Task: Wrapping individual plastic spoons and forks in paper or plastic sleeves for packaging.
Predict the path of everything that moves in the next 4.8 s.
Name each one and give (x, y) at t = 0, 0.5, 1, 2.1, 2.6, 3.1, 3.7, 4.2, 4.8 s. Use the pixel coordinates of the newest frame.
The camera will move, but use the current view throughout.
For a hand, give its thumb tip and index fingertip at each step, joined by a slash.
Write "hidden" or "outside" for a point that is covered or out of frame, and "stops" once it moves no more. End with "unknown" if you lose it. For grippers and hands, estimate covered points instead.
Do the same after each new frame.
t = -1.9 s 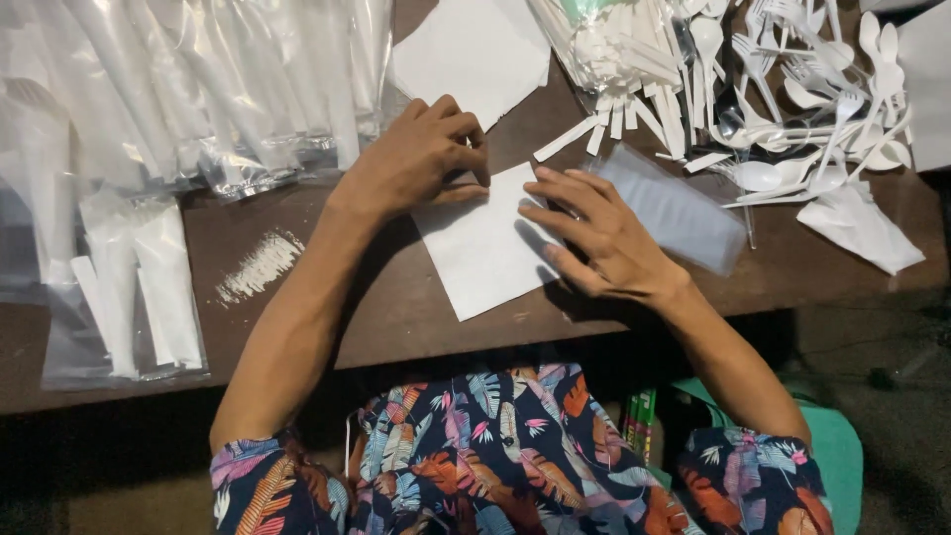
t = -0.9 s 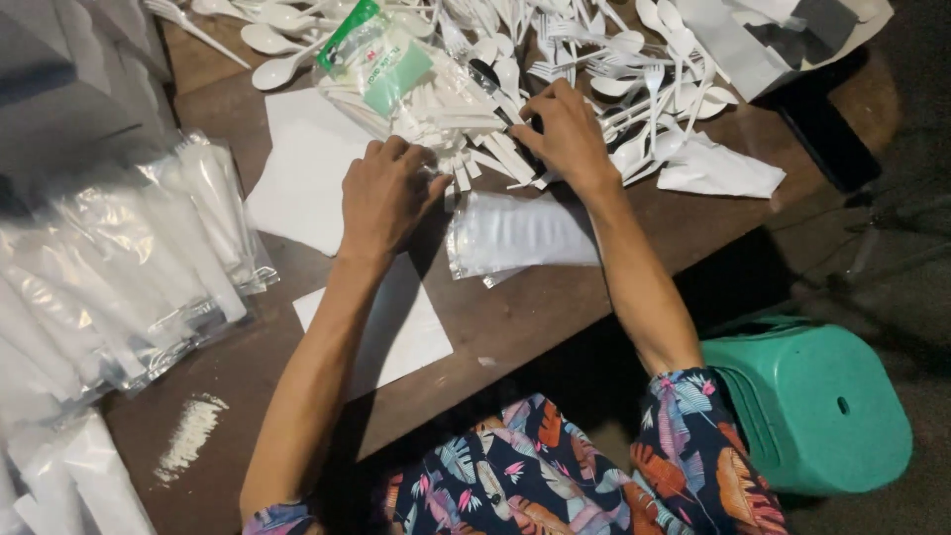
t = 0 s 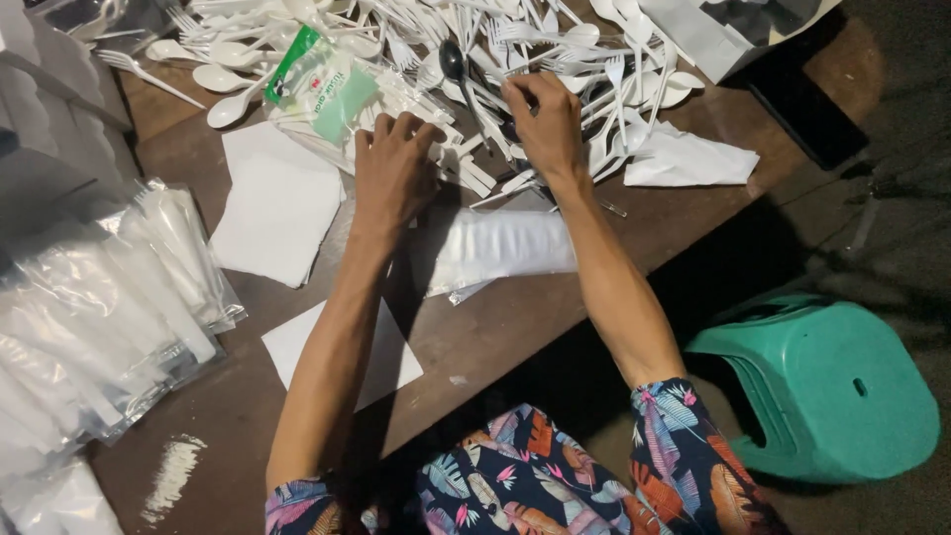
white plastic fork: hidden hidden hidden (354, 36) (320, 94) (337, 98) (285, 205) (288, 226) (273, 232)
white plastic spoon: hidden hidden hidden hidden (522, 54) (462, 90) (293, 195) (285, 221) (276, 235)
left hand: (428, 160)/(440, 138) (481, 118)/(497, 77) (479, 89)/(490, 73) (376, 27)/(363, 31) (322, 91)/(322, 104) (336, 83)/(349, 79) (288, 206)/(281, 202) (279, 228)/(256, 224) (264, 227)/(267, 207)
right hand: (507, 88)/(506, 82) (547, 79)/(551, 46) (531, 98)/(537, 82) (518, 115)/(514, 96) (520, 45)/(528, 32) (483, 110)/(464, 88) (307, 209)/(311, 189) (312, 235)/(302, 221) (315, 252)/(298, 228)

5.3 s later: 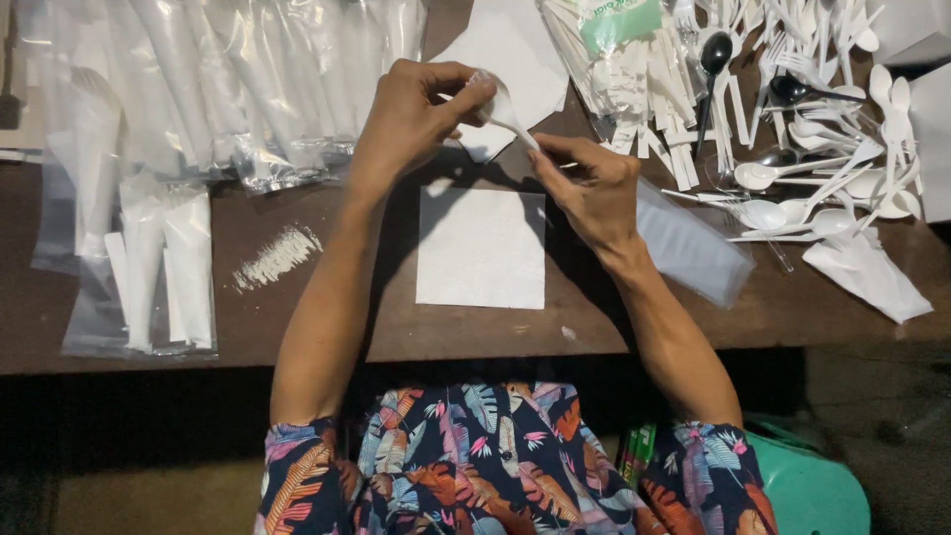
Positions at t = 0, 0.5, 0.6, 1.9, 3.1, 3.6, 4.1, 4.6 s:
white paper napkin: (481, 248) (481, 248) (481, 248) (471, 230) (490, 233) (495, 221) (517, 178) (507, 185)
white plastic fork: (508, 119) (486, 233) (485, 236) (444, 192) hidden hidden (501, 134) (470, 153)
white plastic spoon: (510, 122) (486, 235) (485, 237) (446, 196) hidden hidden hidden hidden
left hand: (495, 90)/(497, 93) (448, 217)/(443, 196) (445, 219)/(442, 199) (439, 187)/(432, 167) (483, 216)/(490, 150) (494, 204)/(488, 163) (493, 160)/(498, 133) (508, 210)/(521, 146)
right hand: (531, 159)/(537, 140) (516, 231)/(525, 216) (537, 206)/(544, 189) (487, 246)/(483, 235) (496, 217)/(506, 211) (509, 213)/(502, 196) (552, 186)/(551, 172) (529, 198)/(527, 180)

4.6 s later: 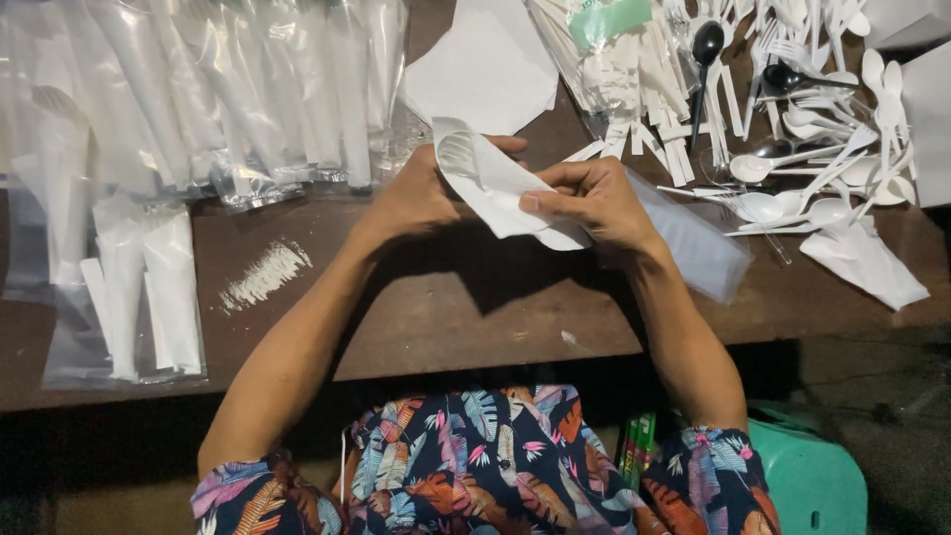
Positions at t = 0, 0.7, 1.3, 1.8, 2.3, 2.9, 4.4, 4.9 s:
white paper napkin: (502, 190) (504, 178) (490, 161) (491, 163) (510, 165) (522, 186) (501, 167) (495, 166)
white plastic fork: (464, 160) (438, 163) (414, 150) (433, 146) (464, 117) (504, 146) (448, 128) (444, 133)
left hand: (506, 220)/(517, 153) (500, 165)/(471, 162) (475, 145)/(450, 156) (495, 147)/(471, 151) (512, 165)/(493, 151) (540, 208)/(523, 164) (506, 181)/(479, 149) (504, 172)/(476, 132)
right hand: (526, 203)/(523, 185) (514, 199)/(508, 179) (524, 173)/(525, 174) (503, 188)/(508, 185) (536, 146)/(527, 162) (535, 139)/(528, 161) (536, 166)/(529, 168) (526, 192)/(531, 171)

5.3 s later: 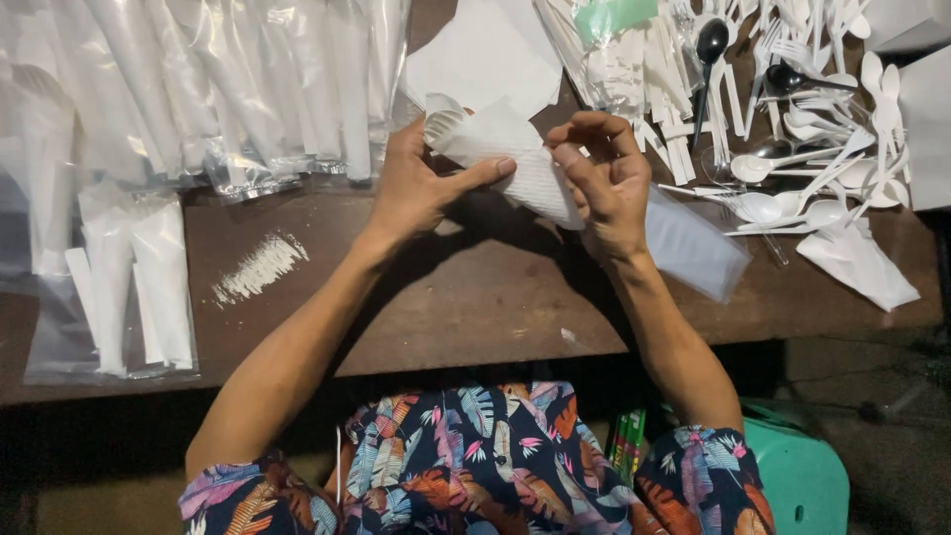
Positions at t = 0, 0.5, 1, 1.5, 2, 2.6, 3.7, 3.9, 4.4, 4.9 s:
white paper napkin: (510, 159) (503, 147) (498, 150) (480, 157) (537, 155) (521, 178) (521, 174) (523, 176) (505, 180) (505, 180)
white plastic fork: (446, 129) (434, 122) (438, 133) (463, 142) (568, 103) (562, 143) hidden hidden hidden hidden
clear plastic sleeve: (688, 242) (688, 242) (688, 242) (688, 242) (688, 242) (688, 242) (688, 242) (662, 228) (681, 230) (537, 104)
left hand: (505, 167)/(473, 131) (500, 160)/(470, 136) (500, 164)/(473, 137) (510, 180)/(480, 134) (524, 198)/(501, 140) (500, 220)/(493, 201) (489, 205)/(477, 204) (486, 210)/(481, 204) (592, 231)/(584, 129) (476, 108)/(415, 33)
right hand: (559, 151)/(577, 118) (535, 164)/(533, 168) (543, 177)/(558, 163) (509, 197)/(512, 162) (529, 177)/(533, 160) (548, 149)/(562, 135) (562, 179)/(548, 175) (657, 198)/(652, 178) (639, 201)/(642, 185) (597, 134)/(605, 95)

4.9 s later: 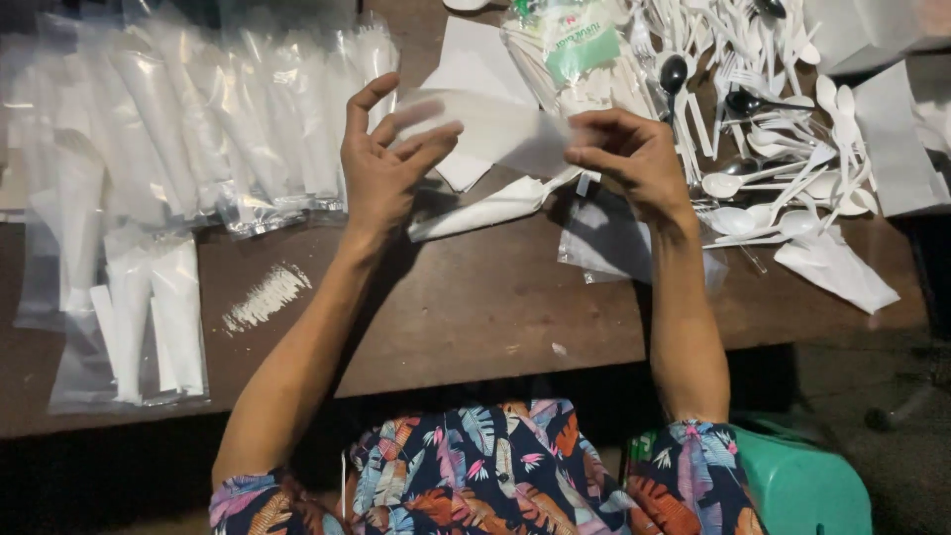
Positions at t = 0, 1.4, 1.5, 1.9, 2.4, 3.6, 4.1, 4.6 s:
clear plastic sleeve: (487, 129) (504, 174) (504, 172) (509, 181) (511, 183) (500, 172) (482, 180) (477, 169)
left hand: (455, 139)/(398, 77) (514, 192)/(509, 178) (508, 184)/(508, 173) (511, 196)/(506, 180) (497, 182)/(490, 174) (482, 222)/(491, 131) (498, 244)/(487, 145) (490, 185)/(482, 170)
right hand: (568, 155)/(573, 121) (548, 182)/(532, 192) (577, 167)/(526, 182) (523, 194)/(530, 184) (549, 178)/(564, 154) (589, 165)/(563, 172) (552, 185)/(525, 182) (544, 185)/(514, 181)

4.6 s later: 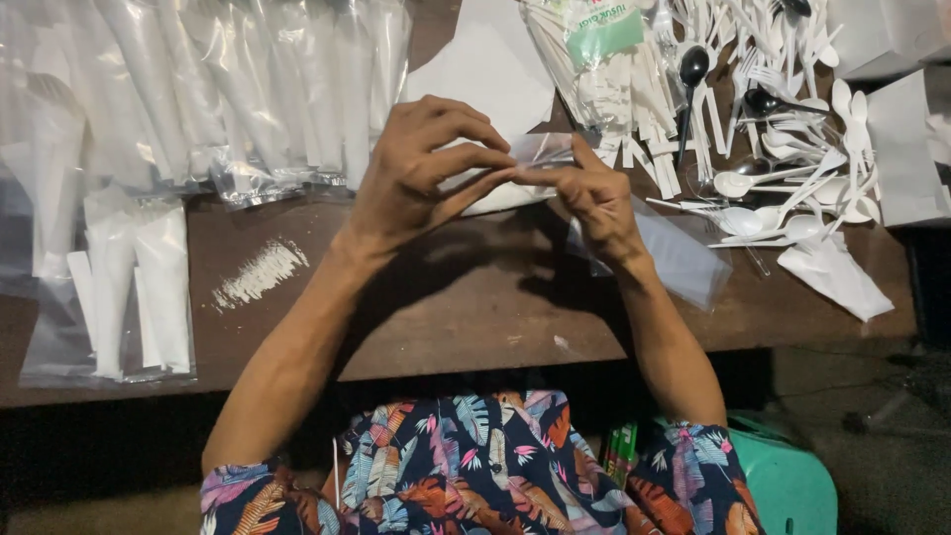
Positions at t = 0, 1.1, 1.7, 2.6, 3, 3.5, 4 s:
white paper napkin: (502, 198) (453, 216) (578, 163) (545, 197) (516, 201) (508, 190) (458, 208)
clear plastic sleeve: (513, 160) (452, 140) (456, 150) (480, 192) (468, 209) (457, 218) (453, 209)
left hand: (509, 177)/(502, 160) (460, 140)/(439, 137) (468, 157)/(454, 151) (491, 207)/(492, 190) (500, 232)/(501, 136) (494, 209)/(498, 181) (495, 187)/(492, 152)
right hand: (564, 180)/(531, 174) (517, 221)/(510, 203) (639, 182)/(631, 159) (624, 208)/(602, 174) (584, 208)/(561, 165) (571, 189)/(552, 124) (527, 164)/(534, 125)

